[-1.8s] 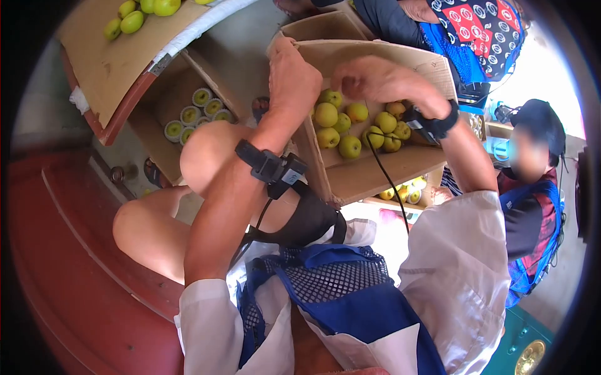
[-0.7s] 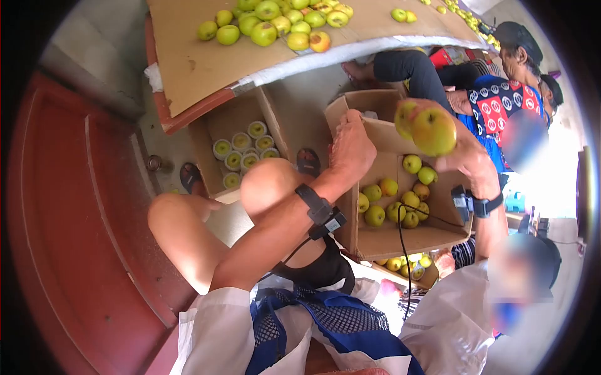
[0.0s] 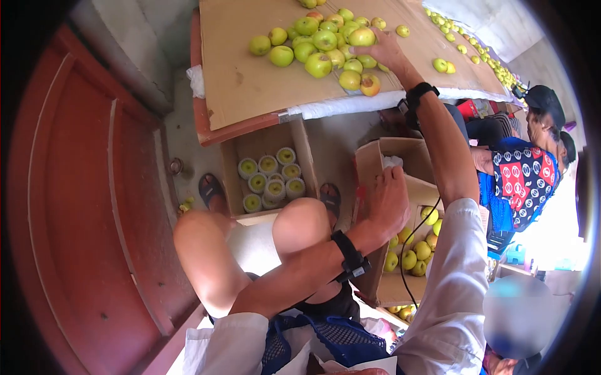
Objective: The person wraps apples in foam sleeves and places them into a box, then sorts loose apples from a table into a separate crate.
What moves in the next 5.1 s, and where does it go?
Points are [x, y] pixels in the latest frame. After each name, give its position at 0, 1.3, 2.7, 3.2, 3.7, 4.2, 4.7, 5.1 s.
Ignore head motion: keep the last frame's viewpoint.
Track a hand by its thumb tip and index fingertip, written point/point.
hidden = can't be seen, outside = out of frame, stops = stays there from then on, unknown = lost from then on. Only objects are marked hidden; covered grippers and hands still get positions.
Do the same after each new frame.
cardboard box of loose apples: [409, 242] [421, 250] [426, 250] [424, 246] [425, 246] [426, 240] [425, 248] [425, 252]
round green apple: hidden [435, 221] [419, 214] [405, 212] [403, 213] [405, 208] [404, 211] [404, 231]
left hand: [400, 195]/[398, 178] [398, 188]/[394, 169] [399, 185]/[399, 170] [395, 185]/[395, 169] [393, 183]/[395, 170] [393, 184]/[394, 169] [394, 189]/[395, 171] [399, 185]/[399, 171]
right hand: [350, 50]/[362, 31] [459, 113]/[454, 109] [421, 228]/[423, 210] [412, 225]/[410, 203] [415, 224]/[420, 201] [403, 220]/[417, 206] [403, 222]/[416, 204] [401, 246]/[413, 226]

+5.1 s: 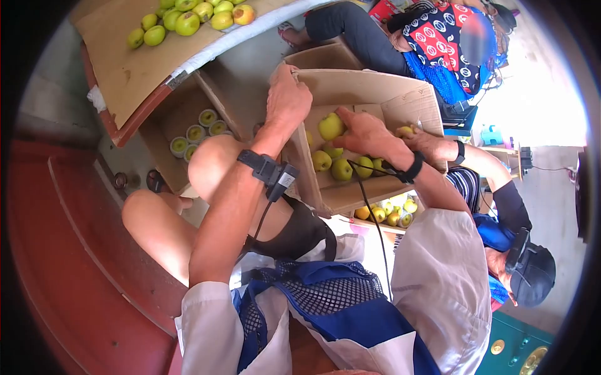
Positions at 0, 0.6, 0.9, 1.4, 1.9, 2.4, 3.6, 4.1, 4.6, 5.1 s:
cardboard box of loose apples: [364, 139] [353, 136] [346, 146] [335, 154] [330, 154] [330, 152] [357, 133] [358, 133] [352, 129] [358, 136]
round green apple: [332, 127] [208, 32] [168, 49] [132, 55] [46, 72] stops
blemished yellow-green apple: hidden [315, 59] [230, 51] [191, 51] hidden hidden [158, 38] stops
left hand: [298, 82]/[294, 70] [298, 88]/[292, 74] [301, 92]/[292, 79] [316, 91]/[303, 76] [313, 92]/[312, 82] [308, 91]/[297, 83] [305, 73]/[292, 74] stops
right hand: [337, 143]/[341, 119] [266, 45]/[266, 28] [188, 56]/[194, 31] [156, 54]/[166, 28] [142, 59]/[150, 39] [159, 48]/[143, 39] [312, 164]/[325, 130] [312, 160]/[319, 138] [311, 158]/[315, 139] [311, 157]/[313, 139]

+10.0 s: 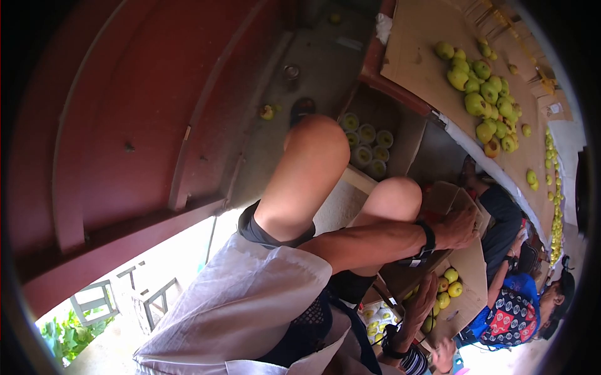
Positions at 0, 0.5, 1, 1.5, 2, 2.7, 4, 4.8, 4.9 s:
left hand: [474, 234]/[469, 215] [475, 233]/[469, 218] [476, 233]/[470, 217] [475, 232]/[467, 218] [473, 235]/[466, 230] [473, 237]/[465, 219] stops
right hand: [427, 278]/[427, 271] [428, 278]/[427, 271] [429, 277]/[427, 269] [429, 277]/[427, 270] [429, 278]/[429, 271] [480, 316]/[476, 304] [432, 263]/[446, 247] [402, 240]/[412, 219] [414, 240]/[419, 223]

